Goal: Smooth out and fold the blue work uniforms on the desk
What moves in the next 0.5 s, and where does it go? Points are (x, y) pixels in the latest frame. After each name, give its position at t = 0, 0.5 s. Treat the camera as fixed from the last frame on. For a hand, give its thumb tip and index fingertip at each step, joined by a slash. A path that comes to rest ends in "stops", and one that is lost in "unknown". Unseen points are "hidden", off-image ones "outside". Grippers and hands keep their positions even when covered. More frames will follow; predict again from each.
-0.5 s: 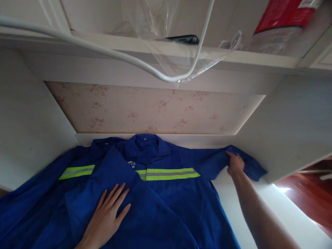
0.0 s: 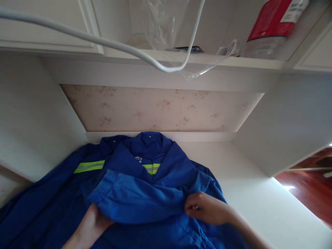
blue work jacket with reflective stripe: (155, 194) (153, 202)
left hand: (108, 193)/(116, 187) (112, 224)/(114, 233)
right hand: (188, 216)/(184, 218) (177, 219)/(173, 208)

